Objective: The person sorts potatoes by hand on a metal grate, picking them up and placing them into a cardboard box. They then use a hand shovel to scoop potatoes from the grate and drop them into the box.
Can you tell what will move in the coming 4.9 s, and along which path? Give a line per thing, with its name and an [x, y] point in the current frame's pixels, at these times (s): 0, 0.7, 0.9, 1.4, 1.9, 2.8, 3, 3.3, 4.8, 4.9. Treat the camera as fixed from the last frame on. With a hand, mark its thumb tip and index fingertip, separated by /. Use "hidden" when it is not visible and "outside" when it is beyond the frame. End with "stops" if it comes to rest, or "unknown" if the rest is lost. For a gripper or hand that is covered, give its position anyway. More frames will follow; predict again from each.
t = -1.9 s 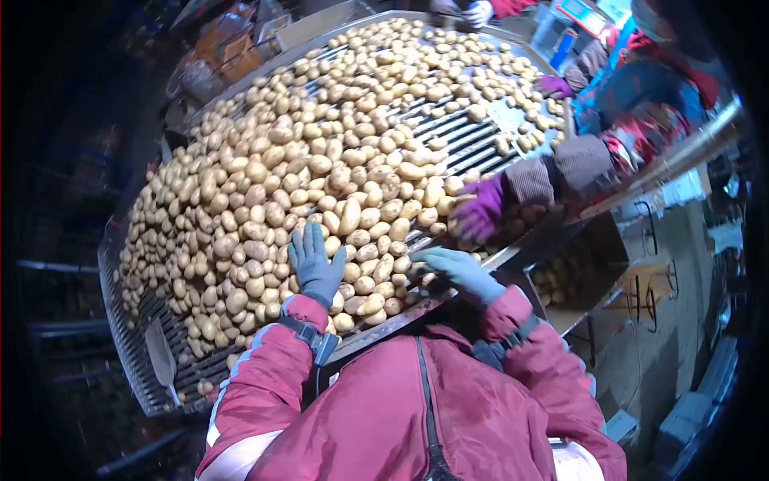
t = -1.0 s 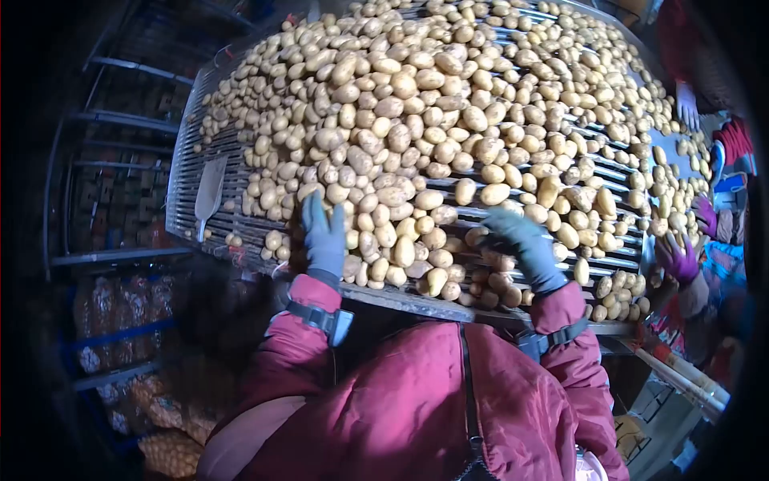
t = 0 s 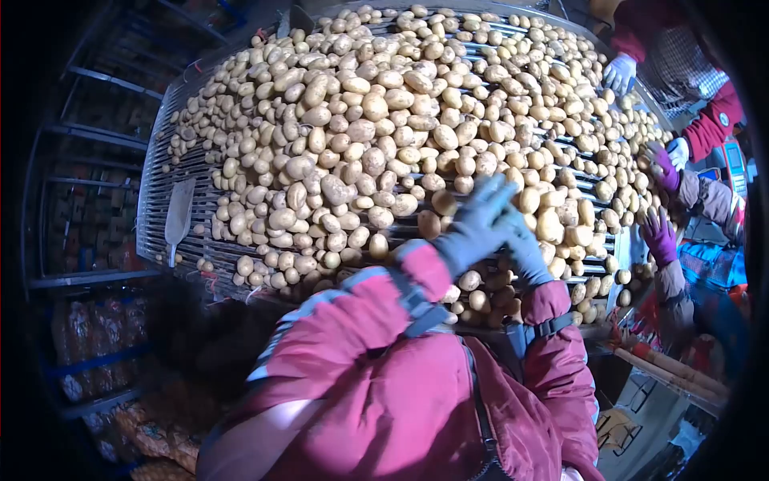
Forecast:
oval yellow potato: hidden hidden hidden [578, 224] [568, 227] [507, 305] [507, 315] [489, 335] [466, 351] [465, 349]
left hand: [505, 220]/[505, 185] [326, 192]/[308, 180] [362, 193]/[343, 177] [499, 242]/[496, 206] [394, 233]/[392, 221] [398, 244]/[398, 215] [376, 242]/[384, 220] [380, 261]/[384, 241] [437, 265]/[437, 244] [437, 266]/[435, 244]
right hand: [495, 236]/[495, 213] [471, 263]/[459, 258] [470, 261]/[456, 255] [587, 241]/[590, 225] [574, 221]/[565, 216] [505, 277]/[495, 271] [510, 286]/[497, 281] [498, 304]/[484, 299] [472, 324]/[463, 315] [467, 325]/[462, 313]

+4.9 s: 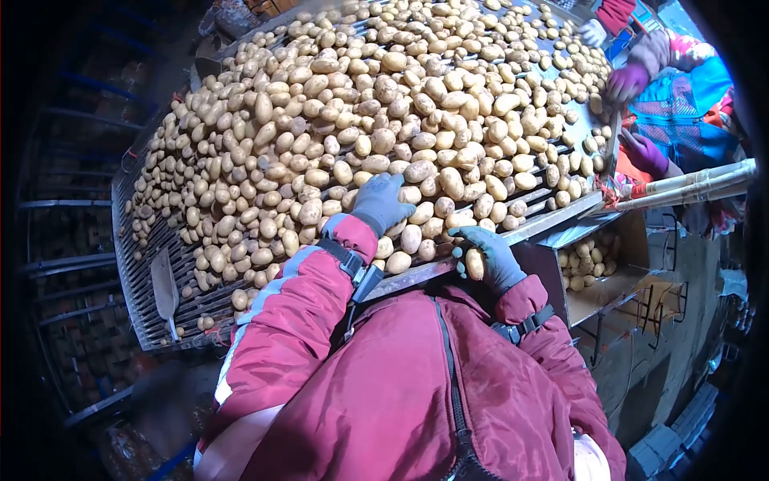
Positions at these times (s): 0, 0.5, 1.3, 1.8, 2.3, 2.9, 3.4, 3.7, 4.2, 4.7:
oval yellow potato: [475, 263] [472, 258] [571, 278] hidden hidden hidden hidden hidden hidden hidden
yellow potato: hidden hidden hidden hidden [506, 151] [512, 139] [496, 128] [499, 174] [604, 242] hidden
round pale potato: hidden hidden hidden hidden hidden hidden [431, 163] [482, 154] [614, 237] hidden
left hand: [411, 206]/[399, 189] [405, 215]/[398, 196] [416, 199]/[415, 190] [471, 202]/[475, 185] [439, 123]/[433, 105] [456, 147]/[461, 130] [425, 169]/[420, 152] [474, 166]/[467, 162] [440, 141]/[436, 123] [398, 201]/[396, 184]
right hand: [464, 239]/[453, 232] [455, 253]/[450, 227] [574, 248]/[565, 245] [544, 173]/[542, 165] [513, 147]/[501, 139] [500, 122]/[491, 113] [473, 111]/[467, 115] [487, 140]/[474, 150] [607, 234]/[605, 231] [460, 143]/[457, 136]

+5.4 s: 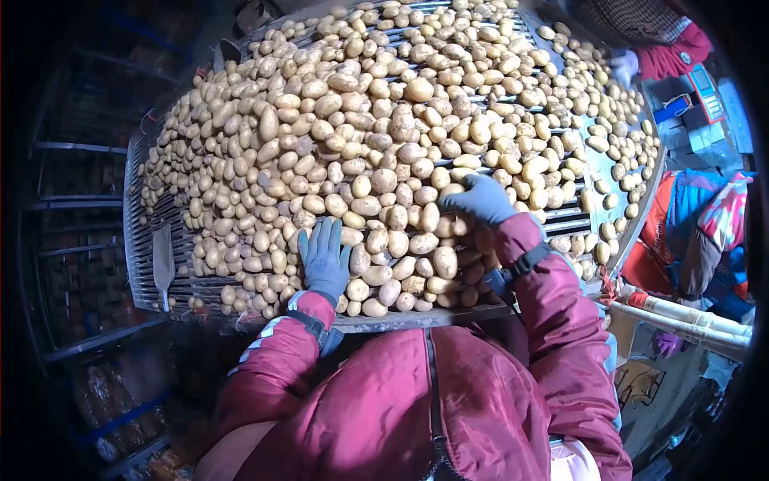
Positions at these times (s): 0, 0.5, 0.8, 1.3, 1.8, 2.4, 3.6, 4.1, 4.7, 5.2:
round yellow potato: [453, 197] [521, 250] [527, 311] [512, 393] hidden hidden hidden hidden hidden hidden
long pale potato: hidden hidden hidden hidden hidden hidden hidden [398, 113] [398, 113] [413, 122]
left hand: [349, 249]/[337, 223] [345, 247]/[338, 222] [344, 244]/[339, 220] [345, 240]/[343, 218] [349, 238]/[343, 215] [300, 241]/[290, 222] [332, 101]/[312, 86] [416, 185]/[417, 155] [360, 163]/[352, 147] [426, 132]/[411, 112]
right hand: [448, 202]/[455, 189] [545, 238]/[500, 235] [548, 300]/[506, 304] [514, 393]/[512, 386] [514, 436]/[520, 435] [335, 321]/[333, 287] [489, 152]/[480, 149] [413, 80]/[414, 62] [434, 153]/[436, 113] [445, 185]/[451, 152]

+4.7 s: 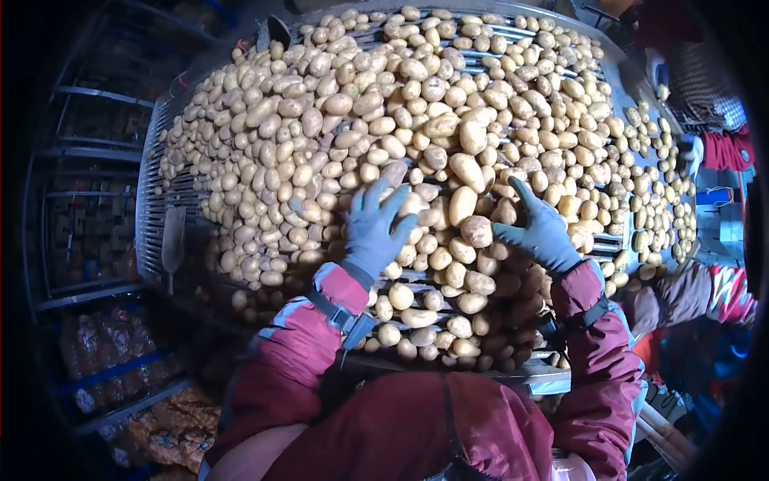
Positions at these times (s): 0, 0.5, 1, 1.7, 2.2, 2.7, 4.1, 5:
long pale potato: [466, 172] [479, 180] [455, 255] [385, 277] [373, 314] [382, 315] outside hidden
large round potato: [472, 136] [472, 136] [467, 132] [522, 286] [458, 287] [415, 339] outside hidden
left hand: [413, 217]/[407, 193] [491, 195]/[479, 166] [462, 247]/[458, 245] [385, 256]/[406, 263] [379, 301]/[402, 291] [391, 326]/[399, 291] [407, 246]/[412, 216] [426, 277]/[429, 244]
right hand: [498, 231]/[509, 183] [495, 259]/[509, 221] [457, 148]/[471, 121] [511, 283]/[504, 274] [450, 293]/[467, 273] [416, 324]/[418, 304] outside [506, 385]/[496, 369]

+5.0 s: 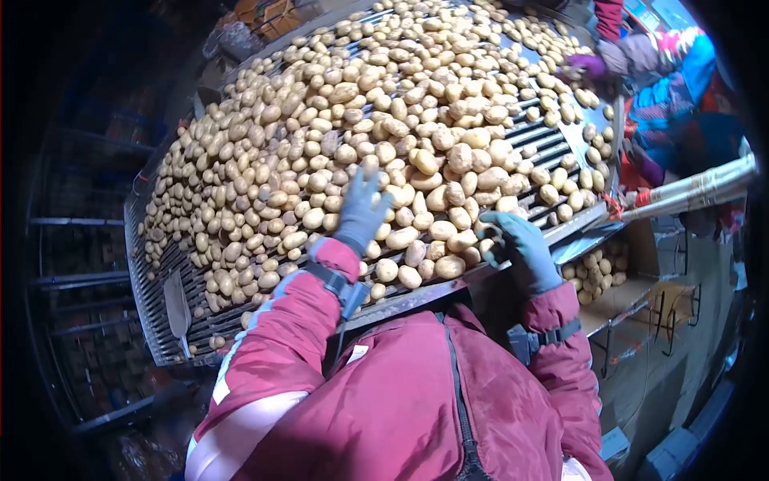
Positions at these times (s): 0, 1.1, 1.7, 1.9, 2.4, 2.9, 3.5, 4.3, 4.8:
oval tan potato: hidden [481, 159] [434, 251] [457, 264] [532, 315] hidden hidden hidden hidden
oblong tan potato: hidden [389, 183] [416, 231] [433, 239] [533, 285] hidden hidden hidden hidden
left hand: [390, 198]/[377, 170] [399, 181]/[389, 175] [407, 217]/[408, 214] [352, 217]/[358, 212] [430, 208]/[437, 185] [353, 196]/[348, 181] [268, 226]/[245, 216] [327, 230]/[321, 214] [344, 238]/[326, 213]
right hand: [502, 222]/[487, 221] [478, 134]/[474, 123] [412, 227]/[406, 231] [444, 226]/[434, 239] [552, 280]/[532, 284] [503, 253]/[501, 242] [387, 247]/[389, 240] [388, 231]/[387, 236] [373, 211]/[365, 232]

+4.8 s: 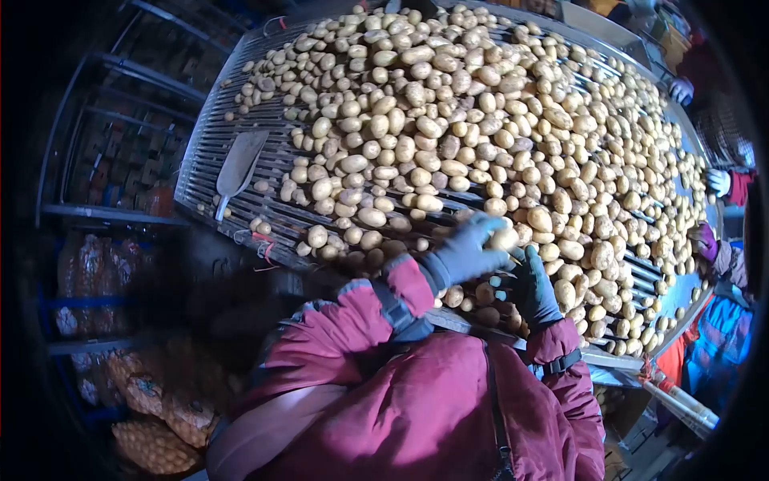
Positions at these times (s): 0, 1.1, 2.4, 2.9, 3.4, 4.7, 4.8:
pale yellow potato: [502, 237] [513, 290] hidden hidden hidden hidden hidden
round tan potato: hidden hidden hidden [450, 258] [447, 278] [454, 270] [455, 278]
left hand: [502, 257]/[500, 220] [493, 292]/[507, 275] [333, 190]/[325, 175] [398, 194]/[399, 173] [377, 136]/[376, 123] [449, 218]/[456, 201] [467, 246]/[477, 228]
right hand: [530, 248]/[505, 254] [509, 299]/[498, 301] [511, 279]/[499, 275] [446, 249]/[444, 244] [440, 263]/[438, 266] [446, 274]/[452, 245] [461, 256]/[455, 246]

